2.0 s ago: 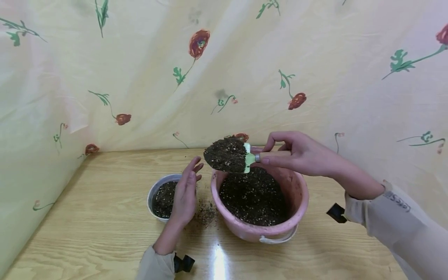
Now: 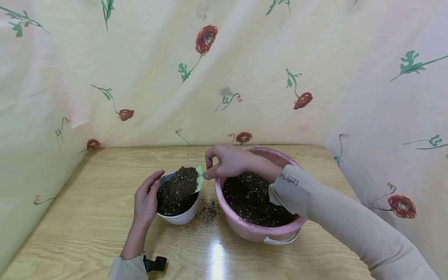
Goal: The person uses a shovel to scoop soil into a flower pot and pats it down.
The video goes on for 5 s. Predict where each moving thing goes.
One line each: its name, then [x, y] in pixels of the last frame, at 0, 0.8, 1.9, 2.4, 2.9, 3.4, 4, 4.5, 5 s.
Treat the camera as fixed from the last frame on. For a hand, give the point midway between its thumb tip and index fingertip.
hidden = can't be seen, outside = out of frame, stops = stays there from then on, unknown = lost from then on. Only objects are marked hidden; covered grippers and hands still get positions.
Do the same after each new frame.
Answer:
green garden trowel with wooden handle: [197, 179] [202, 178] [251, 161] [271, 167] [266, 167] [257, 170] [249, 190] [258, 197] [255, 190]
left hand: [167, 175] [167, 175] [196, 164] [232, 166] stops
right hand: [215, 175] [219, 172] [275, 161] [297, 171] [292, 168] [276, 169] [268, 186] [276, 190] [273, 185]

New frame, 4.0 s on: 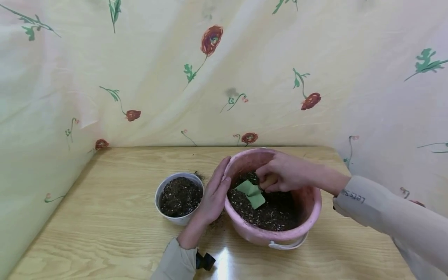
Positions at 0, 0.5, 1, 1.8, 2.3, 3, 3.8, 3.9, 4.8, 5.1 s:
green garden trowel with wooden handle: [254, 192] [263, 200] [260, 193] [268, 182] [272, 174] [260, 165] [218, 159] [214, 161] [207, 178] [207, 179]
right hand: [274, 189] [281, 193] [279, 188] [293, 182] [301, 179] [287, 169] [242, 160] [238, 162] [224, 176] [223, 175]

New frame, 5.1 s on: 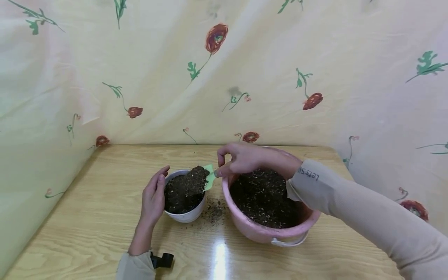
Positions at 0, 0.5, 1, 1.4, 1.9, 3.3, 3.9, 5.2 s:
green garden trowel with wooden handle: [210, 177] [207, 178] [206, 172] [188, 179] [199, 184] [241, 167] [233, 169] [263, 172]
left hand: [173, 170] [174, 171] [174, 171] [173, 171] [173, 171] [172, 172] [169, 171] [225, 184]
right hand: [227, 173] [226, 173] [223, 167] [206, 175] [216, 178] [261, 165] [254, 166] [286, 174]

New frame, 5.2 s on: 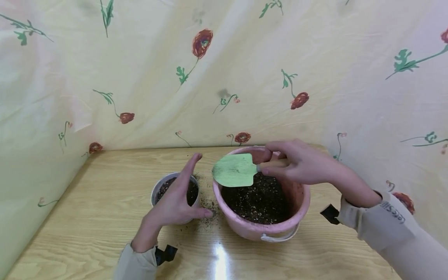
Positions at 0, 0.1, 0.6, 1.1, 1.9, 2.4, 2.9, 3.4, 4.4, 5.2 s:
green garden trowel with wooden handle: [249, 170] [251, 170] [257, 184] [264, 185] [272, 197] [266, 203] [263, 205] [260, 202] [255, 188] [261, 182]
left hand: [213, 183] [220, 185] [237, 188] [239, 188] [239, 189] [239, 186] stops
right hand: [271, 171] [275, 171] [278, 183] [284, 183] [293, 191] [286, 197] [282, 199] [279, 198] [274, 188] [282, 186]

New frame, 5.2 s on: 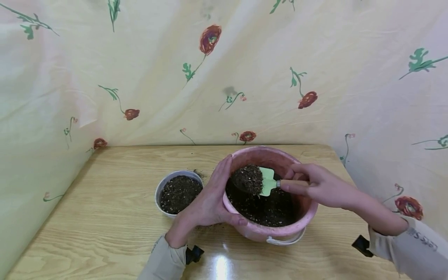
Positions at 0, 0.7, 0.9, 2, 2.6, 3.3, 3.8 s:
green garden trowel with wooden handle: [268, 183] [264, 182] [256, 181] [206, 168] [196, 174] [194, 181] [196, 175]
left hand: [243, 186] [236, 185] [228, 184] [181, 183] [177, 187] [179, 189] unknown
right hand: [290, 188] [286, 190] [279, 190] [228, 174] [215, 174] stops

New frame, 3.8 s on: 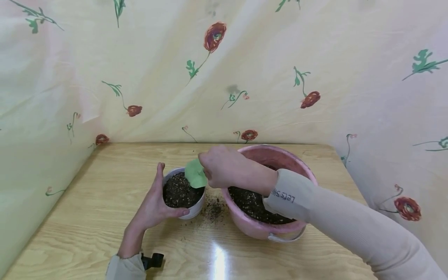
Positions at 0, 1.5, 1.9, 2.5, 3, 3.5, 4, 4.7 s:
green garden trowel with wooden handle: [199, 172] [188, 197] [189, 204] [189, 199] [190, 198] [186, 195] [194, 198] [189, 189]
right hand: [218, 172] [209, 215] [205, 218] [204, 210] [204, 207] [202, 206] [210, 213] [204, 201]

